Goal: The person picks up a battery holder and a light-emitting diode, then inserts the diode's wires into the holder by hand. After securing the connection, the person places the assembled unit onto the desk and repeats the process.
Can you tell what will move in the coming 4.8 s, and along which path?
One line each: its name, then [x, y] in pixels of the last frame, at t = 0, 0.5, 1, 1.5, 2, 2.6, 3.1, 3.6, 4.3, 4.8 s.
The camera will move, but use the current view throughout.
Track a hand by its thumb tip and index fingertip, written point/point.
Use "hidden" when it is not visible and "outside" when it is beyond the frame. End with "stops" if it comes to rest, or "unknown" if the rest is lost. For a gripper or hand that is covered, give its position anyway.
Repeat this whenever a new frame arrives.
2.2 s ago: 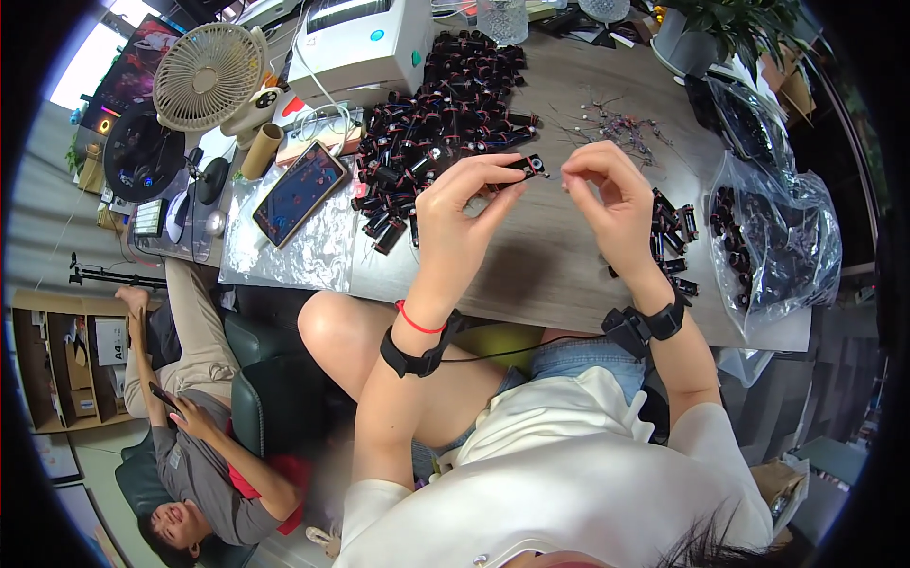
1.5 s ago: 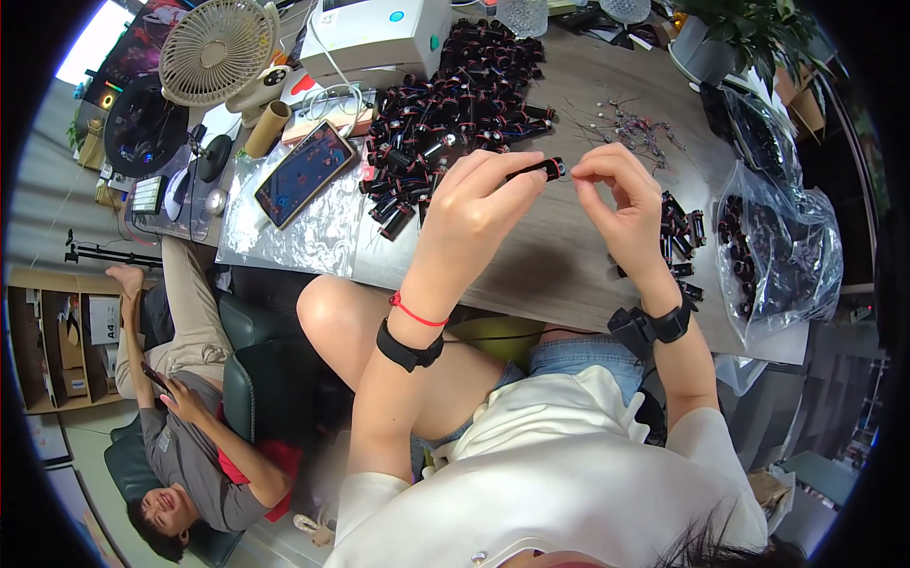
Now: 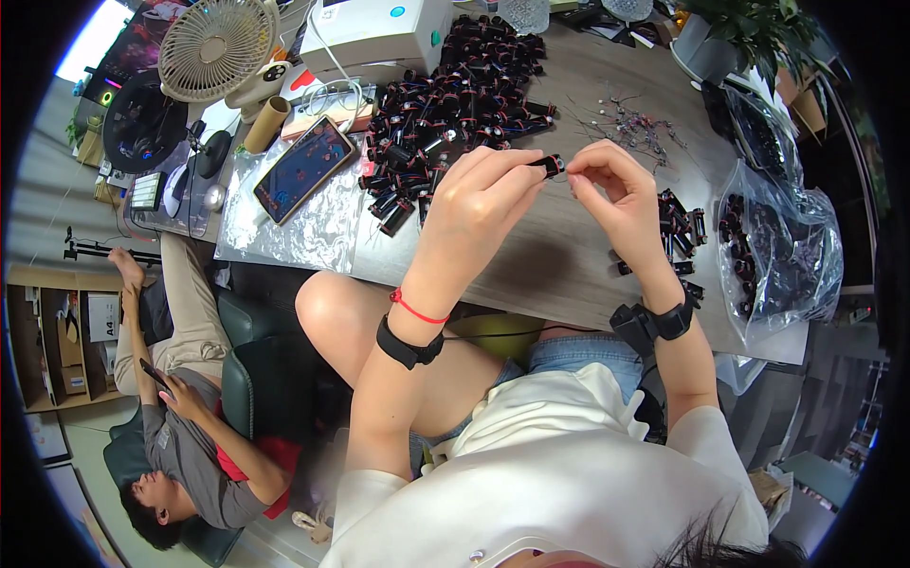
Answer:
black battery holder: [540, 168] [541, 174] [541, 171] [528, 162] [527, 169] [527, 184] [538, 159] stops
left hand: [530, 187]/[533, 174] [533, 189]/[537, 175] [532, 183]/[529, 175] [515, 163]/[511, 159] [506, 158]/[500, 154] [514, 177]/[524, 147] [541, 178]/[517, 142] [554, 183]/[549, 146] [547, 178]/[541, 145] [548, 183]/[524, 148]
right hand: [573, 180]/[570, 171] [567, 183]/[559, 162] [562, 185]/[557, 163] [567, 182]/[560, 163] [565, 191]/[562, 181] [559, 191]/[556, 186] [574, 177]/[573, 175] [570, 181]/[570, 174] [568, 180]/[568, 174] [562, 176]/[560, 174]

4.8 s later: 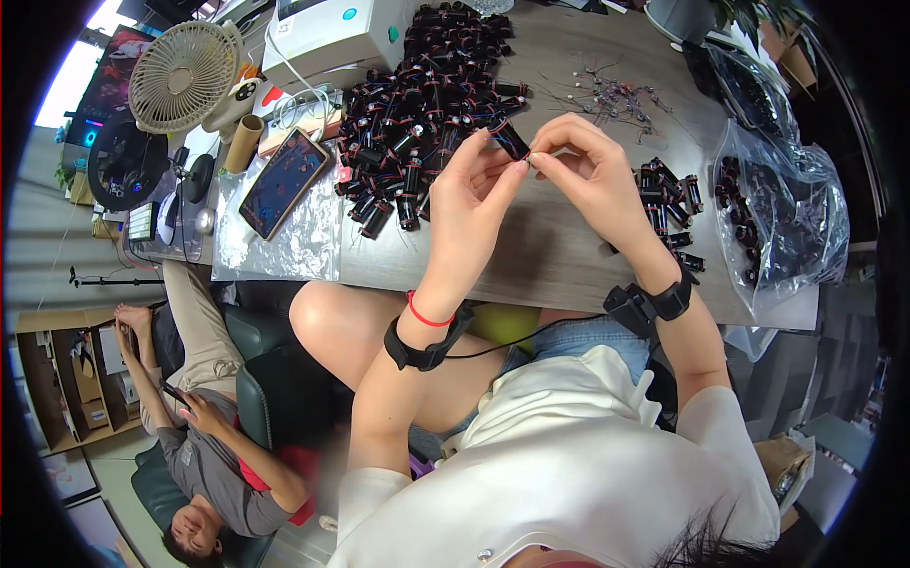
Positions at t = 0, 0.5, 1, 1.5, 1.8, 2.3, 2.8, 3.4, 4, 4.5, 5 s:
black battery holder: [510, 141] [512, 141] [511, 147] [530, 190] [530, 196] [510, 189] [509, 201] [502, 199] [504, 187] stops
left hand: [524, 167]/[497, 133] [524, 163]/[499, 132] [525, 163]/[503, 137] [537, 188]/[515, 160] [537, 194]/[518, 172] [536, 192]/[514, 167] [525, 198]/[512, 172] [508, 200]/[513, 179] [512, 186]/[515, 142] [520, 189]/[520, 158] [522, 180]/[516, 147]
right hand: [539, 159]/[537, 156] [538, 158]/[529, 151] [535, 161]/[526, 150] [552, 175]/[539, 159] [551, 180]/[542, 162] [545, 177]/[536, 157] [541, 192]/[536, 170] [532, 203]/[525, 184] [538, 176]/[518, 156] stops

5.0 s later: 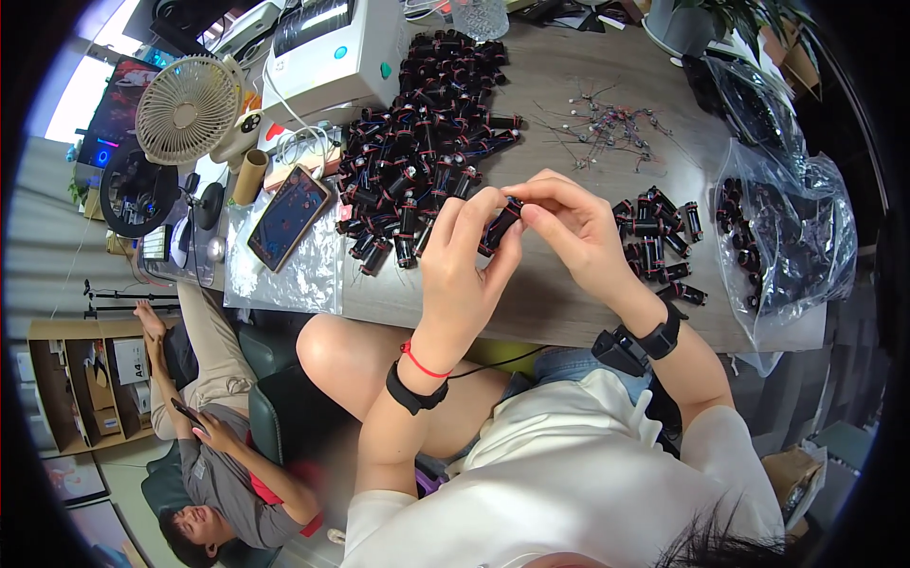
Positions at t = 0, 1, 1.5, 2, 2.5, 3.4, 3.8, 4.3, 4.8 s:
black battery holder: [499, 227] [509, 210] [498, 196] [464, 167] [466, 184] stops
black battery holder: hidden hidden [625, 234] [625, 234] [631, 220] [567, 204] [522, 189] [480, 205] [452, 214]
small LED with thin wires: hidden hidden hidden hidden hidden hidden [561, 145] [549, 166] [517, 180]
left hand: [509, 222]/[501, 192] [515, 219]/[511, 181] [499, 207]/[505, 182] [458, 158]/[460, 136] [603, 218]/[622, 198] [564, 220]/[560, 165] [547, 211]/[534, 152] [535, 212]/[505, 174] [517, 190]/[489, 176]
right hand: [527, 214]/[504, 195] [526, 204]/[510, 191] [545, 162]/[528, 158] [654, 117]/[656, 111] [667, 112]/[667, 108] [655, 98]/[644, 77] [567, 153]/[564, 134] [548, 177]/[552, 161] [531, 191]/[529, 183]

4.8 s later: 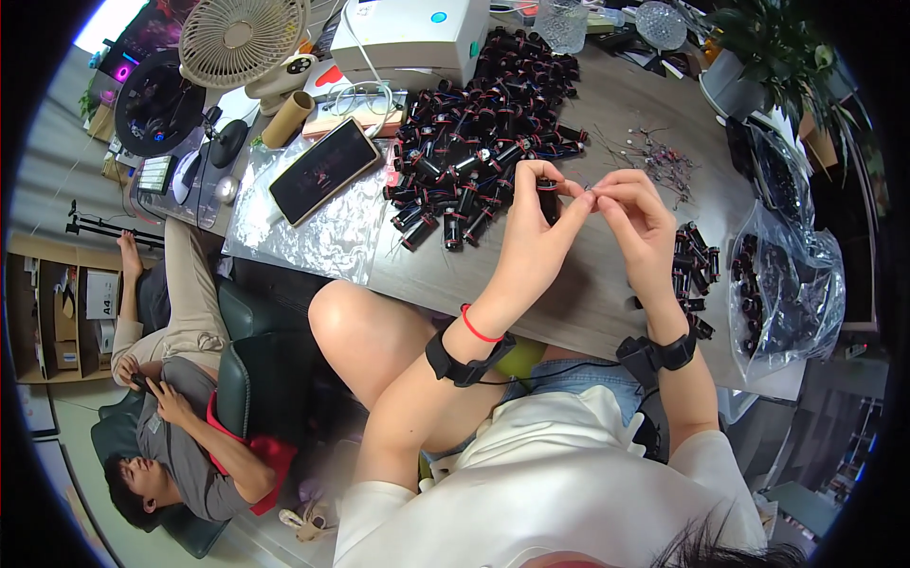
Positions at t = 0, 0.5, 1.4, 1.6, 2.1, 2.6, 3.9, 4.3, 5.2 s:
black battery holder: [549, 203] [553, 206] [562, 212] [557, 210] [549, 210] hidden [566, 216] [572, 196] [586, 216]
small LED with thin wires: [589, 189] [591, 187] [588, 198] [586, 197] [587, 202] [593, 197] [590, 222] [601, 203] [594, 201]
left hand: [586, 198]/[562, 179] [407, 146]/[381, 138] [590, 216]/[580, 197] [583, 208]/[577, 198] [581, 207]/[574, 199] [398, 179]/[376, 171] [567, 225]/[571, 204] [565, 197]/[557, 164] [586, 223]/[579, 197]
right hand: [599, 203]/[599, 195] [595, 195]/[597, 183] [594, 207]/[599, 190] [593, 207]/[598, 192] [592, 211]/[589, 199] [594, 204]/[593, 191] [592, 229]/[597, 218] [603, 211]/[606, 207] [596, 214]/[596, 210]

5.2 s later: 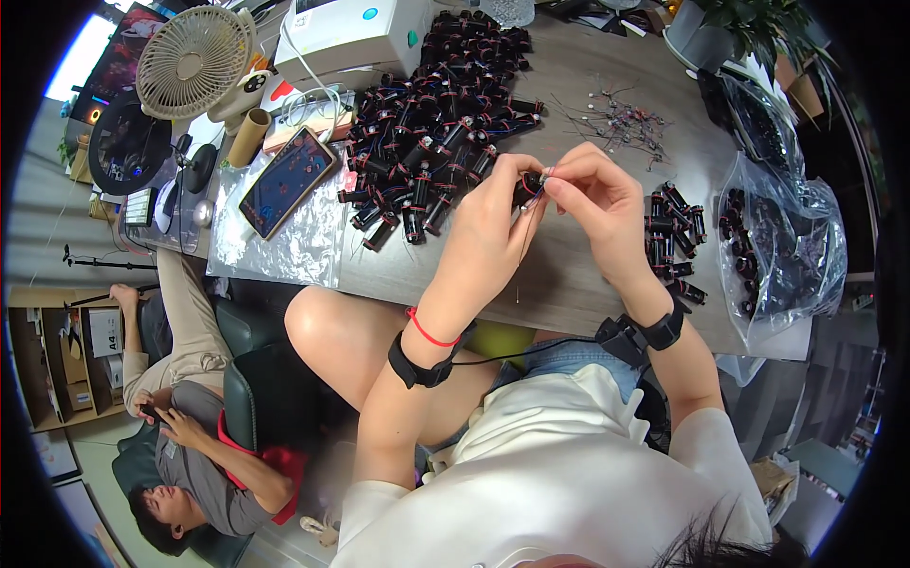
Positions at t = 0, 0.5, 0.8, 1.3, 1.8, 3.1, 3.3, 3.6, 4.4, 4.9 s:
small LED with thin wires: [547, 173] [547, 176] [546, 177] [539, 181] [541, 179] [538, 183] [538, 182] [543, 183] [541, 188] [538, 192]
left hand: [544, 198]/[533, 171] [542, 203]/[535, 170] [538, 204]/[536, 165] [526, 200]/[529, 152] [533, 200]/[533, 158] [524, 202]/[529, 165] [525, 202]/[531, 165] [525, 204]/[533, 167] [544, 207]/[541, 190] [541, 208]/[537, 196]

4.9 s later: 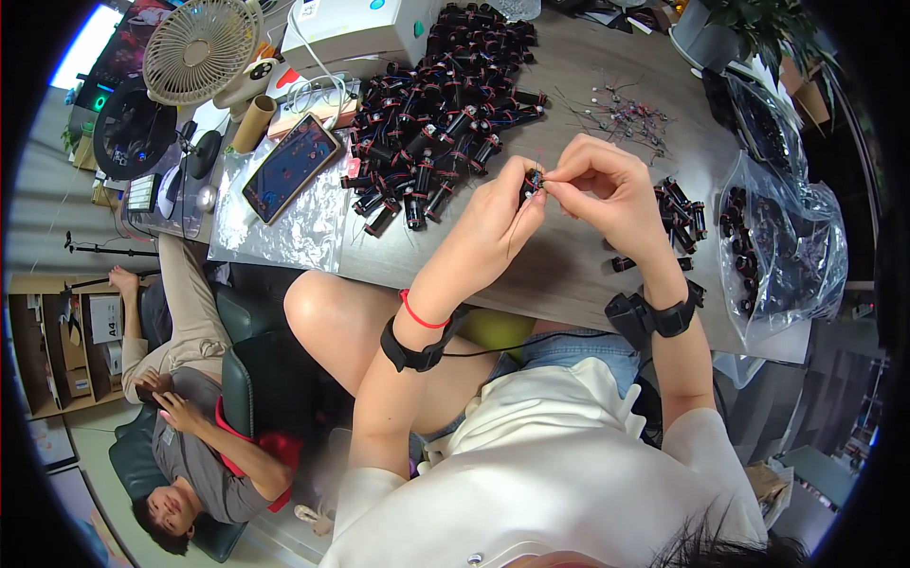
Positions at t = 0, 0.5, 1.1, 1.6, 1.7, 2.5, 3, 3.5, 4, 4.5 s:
black battery holder: [529, 185] [522, 171] [519, 172] [530, 158] [534, 159] [523, 166] [528, 170] [525, 166] [523, 160] [499, 143]
small LED with thin wires: [539, 180] [535, 168] [542, 161] [549, 156] [556, 155] [549, 153] [552, 164] [543, 171] [541, 159] [516, 137]
left hand: [542, 196]/[538, 185] [531, 189]/[532, 165] [530, 179]/[532, 158] [539, 171]/[520, 175] [541, 169]/[521, 176] [537, 169]/[523, 145] [537, 182]/[529, 162] [517, 177]/[516, 170] [503, 163]/[499, 151] [508, 156]/[503, 137]
right hand: [551, 189]/[553, 185] [545, 177]/[543, 167] [546, 162]/[542, 157] [555, 164]/[555, 156] [564, 157]/[563, 150] [560, 169]/[561, 158] [555, 178]/[550, 153] [544, 183]/[541, 154] [543, 174]/[542, 153] [565, 164]/[558, 142]

